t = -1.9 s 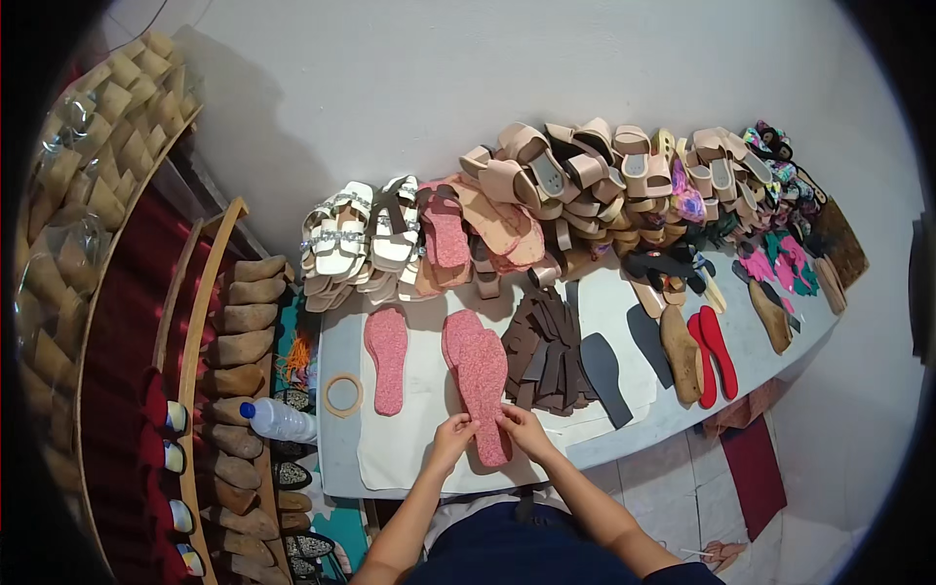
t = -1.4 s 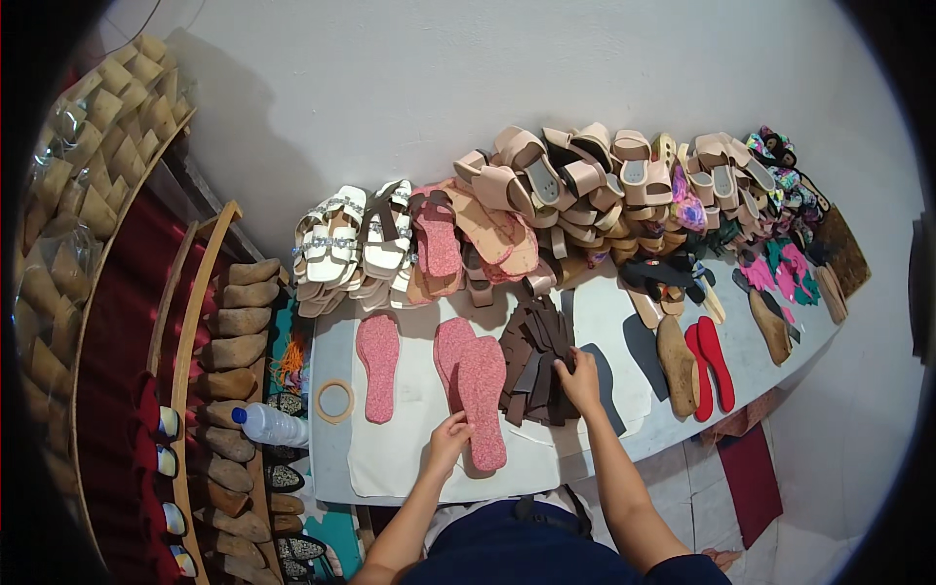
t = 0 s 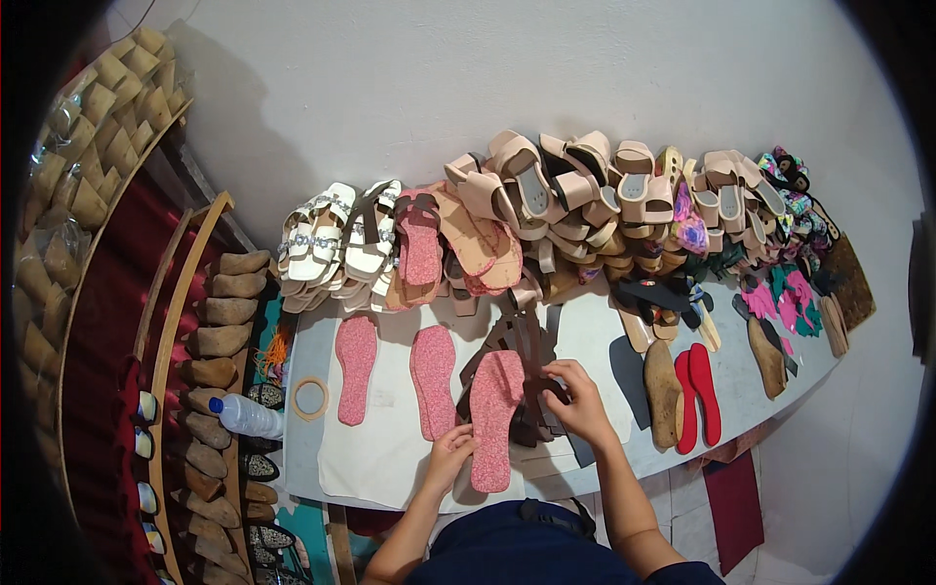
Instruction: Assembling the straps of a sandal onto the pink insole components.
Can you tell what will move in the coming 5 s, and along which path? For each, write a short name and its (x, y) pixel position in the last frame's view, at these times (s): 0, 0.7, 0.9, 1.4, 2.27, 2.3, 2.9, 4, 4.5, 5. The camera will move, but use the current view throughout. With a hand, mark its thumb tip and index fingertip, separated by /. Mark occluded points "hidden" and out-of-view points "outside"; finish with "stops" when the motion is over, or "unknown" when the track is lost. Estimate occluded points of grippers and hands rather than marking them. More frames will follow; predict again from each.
pink insole: (494, 418) (504, 421) (514, 424) (512, 441) (504, 446) (504, 446) (501, 449) stops
brown H-shaped sandal strap: (532, 374) (510, 398) (520, 404) (520, 414) (512, 425) (512, 425) (507, 421) stops
left hand: (476, 440)/(476, 426) (484, 450)/(484, 432) (494, 452)/(493, 435) (498, 464)/(495, 448) (458, 409)/(461, 404) (467, 408)/(470, 403) (471, 397)/(471, 391) (467, 399)/(465, 390) stops
right hand: (546, 397)/(544, 371) (550, 394)/(561, 367) (543, 389)/(552, 361) (526, 370)/(513, 348) (511, 383)/(492, 377) (510, 383)/(491, 378) (504, 383)/(486, 378) (491, 389)/(477, 384) stops

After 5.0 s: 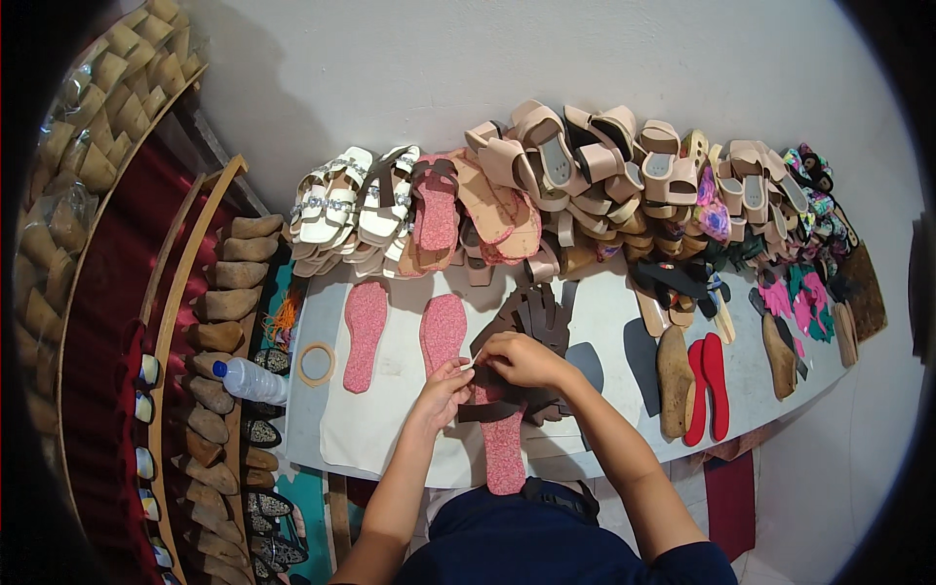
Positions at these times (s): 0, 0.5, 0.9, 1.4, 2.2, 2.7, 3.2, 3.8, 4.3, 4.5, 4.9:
left hand: (470, 370)/(467, 361) (473, 373)/(475, 368) (481, 379)/(484, 372) (477, 380)/(480, 371) (479, 387)/(480, 373) (477, 388)/(479, 375) (480, 389)/(480, 375) (480, 389)/(482, 376) (482, 387)/(486, 374) (473, 394)/(478, 368) (445, 404)/(449, 379)
right hand: (495, 365)/(486, 361) (492, 372)/(488, 364) (492, 370)/(486, 362) (492, 348)/(480, 319) (527, 363)/(512, 336) (544, 385)/(542, 357) (534, 386)/(532, 363) (529, 386)/(526, 362) (531, 385)/(525, 378) (534, 386)/(526, 378) (541, 386)/(532, 378)

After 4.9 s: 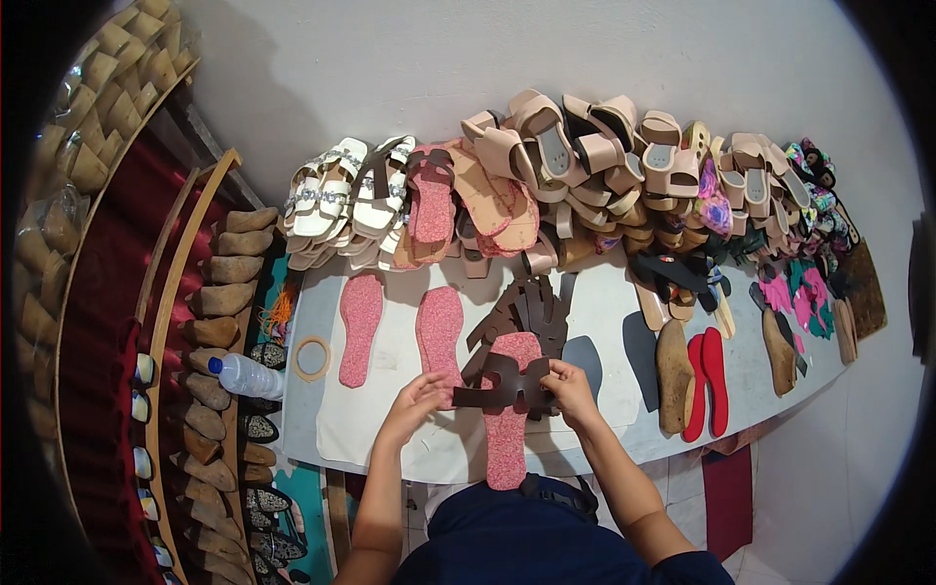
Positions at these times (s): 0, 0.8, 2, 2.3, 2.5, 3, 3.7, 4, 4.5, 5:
pink insole: (507, 412) (511, 391) (504, 388) (504, 385) (493, 379) (503, 374) stops
brown H-shaped sandal strap: (519, 382) (525, 356) (513, 359) (510, 354) (493, 342) (504, 339) (504, 341) stops
left hand: (442, 398)/(446, 373) (484, 384)/(491, 367) (488, 383)/(491, 369) (496, 384)/(500, 373) (484, 379)/(485, 372) (492, 376)/(493, 367) (497, 376)/(497, 366) (503, 374)/(502, 367) (502, 371)/(503, 366) (494, 369)/(495, 360)
right hand: (540, 381)/(531, 372) (546, 353)/(539, 342) (535, 352)/(528, 341) (535, 350)/(529, 333) (531, 371)/(545, 328) (536, 369)/(538, 348) (532, 362)/(531, 349) (529, 363)/(534, 349) (527, 362)/(527, 344) (519, 369)/(519, 346)

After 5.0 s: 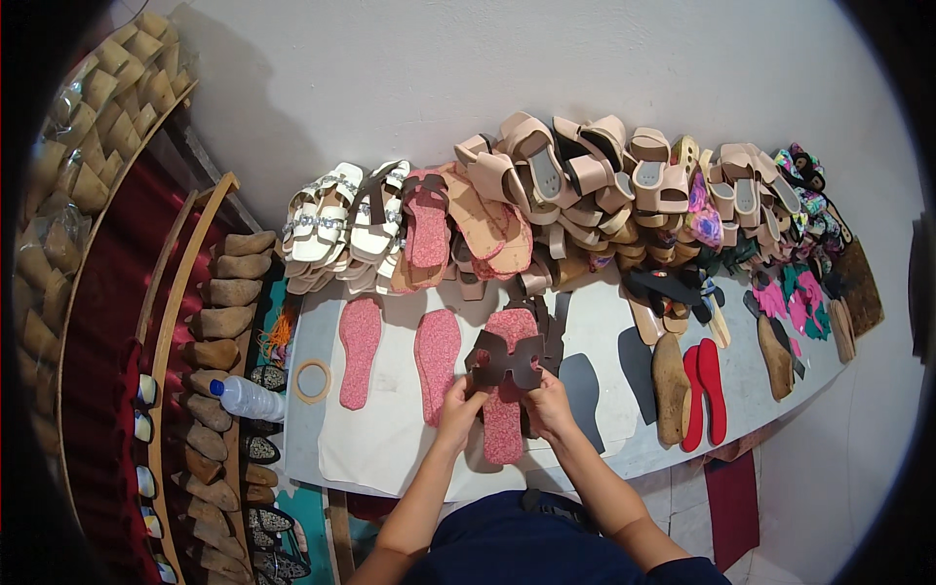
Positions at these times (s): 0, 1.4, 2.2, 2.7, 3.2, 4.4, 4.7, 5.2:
pink insole: (505, 390) (495, 397) (451, 413) (381, 438) (384, 441) (389, 432) stops
brown H-shaped sandal strap: (507, 361) (491, 372) (451, 382) (379, 408) (383, 409) (389, 404) stops
left hand: (491, 389)/(492, 380) (477, 394)/(477, 378) (443, 415)/(446, 407) (372, 440)/(377, 432) (378, 455)/(378, 438) (430, 434)/(428, 416) (442, 402)/(443, 392) (447, 376)/(463, 379)
right hand: (516, 388)/(515, 366) (506, 393)/(499, 384) (468, 412)/(460, 405) (398, 453)/(397, 443) (396, 455)/(396, 447) (438, 420)/(455, 395) (453, 410)/(467, 385) (472, 446)/(472, 421)

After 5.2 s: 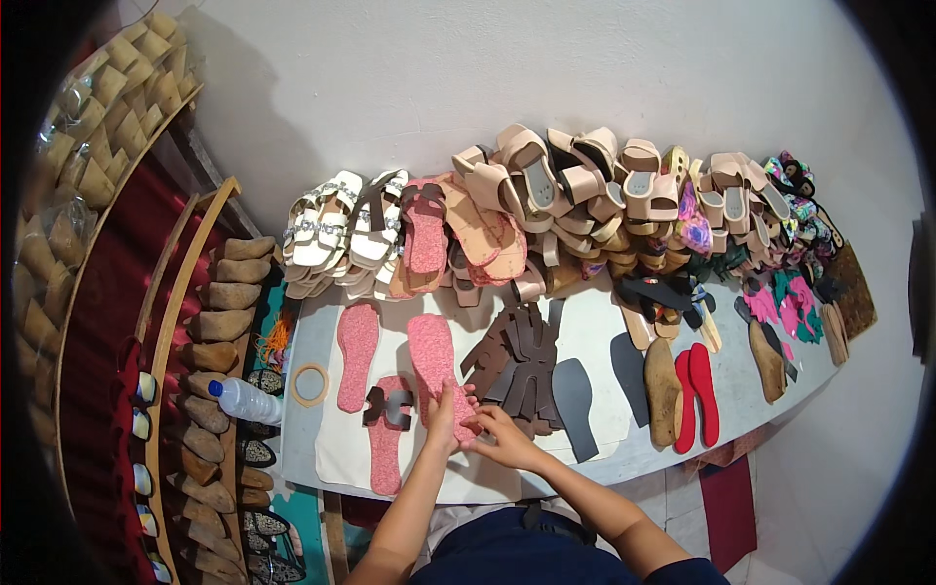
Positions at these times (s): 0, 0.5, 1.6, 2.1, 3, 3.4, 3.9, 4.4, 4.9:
pink insole: (442, 377) (476, 377) (474, 371) (473, 371) (510, 391) (516, 392) (513, 394) (524, 398) (521, 399)
brown H-shaped sandal strap: (524, 374) (525, 366) (542, 346) (531, 354) (543, 366) (552, 371) (555, 367) (544, 374) (533, 367)
left hand: (443, 379)/(459, 384) (439, 387)/(488, 383) (440, 378)/(488, 376) (438, 378)/(487, 375) (484, 397)/(521, 404) (492, 405)/(524, 409) (478, 395)/(523, 410) (492, 400)/(533, 414) (496, 409)/(523, 419)
right hand: (469, 447)/(469, 424) (529, 383)/(545, 372) (553, 381)/(564, 378) (548, 362)/(550, 361) (559, 373)/(554, 362) (570, 372)/(564, 354) (574, 362)/(567, 338) (563, 372)/(551, 349) (554, 365)/(544, 342)

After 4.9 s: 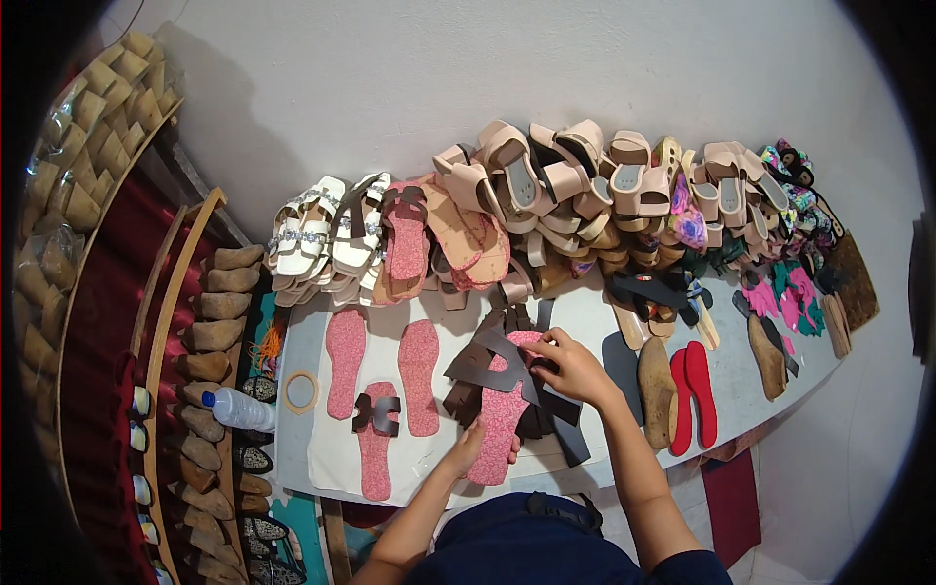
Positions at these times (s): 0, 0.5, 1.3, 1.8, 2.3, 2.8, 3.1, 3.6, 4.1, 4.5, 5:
pink insole: (505, 407) (499, 406) (511, 410) (505, 422) (507, 435) (504, 440) (503, 441) (504, 441) stops
brown H-shaped sandal strap: (518, 373) (518, 375) (530, 377) (516, 387) (519, 403) (522, 412) (524, 413) (523, 410) stops
left hand: (480, 416)/(510, 425) (479, 418)/(509, 418) (505, 430)/(517, 423) (495, 407)/(498, 415) (495, 417)/(501, 428) (491, 415)/(490, 438) (492, 416)/(490, 437) (499, 418)/(496, 434) (505, 418)/(496, 432) stops
right hand: (539, 371)/(528, 347) (538, 363)/(531, 344) (541, 352)/(538, 346) (530, 371)/(526, 354) (522, 375)/(508, 358) (529, 391)/(510, 374) (533, 392)/(511, 378) (527, 386)/(505, 373) (506, 392)/(512, 383) (502, 380)/(518, 379) (505, 382)/(521, 379)

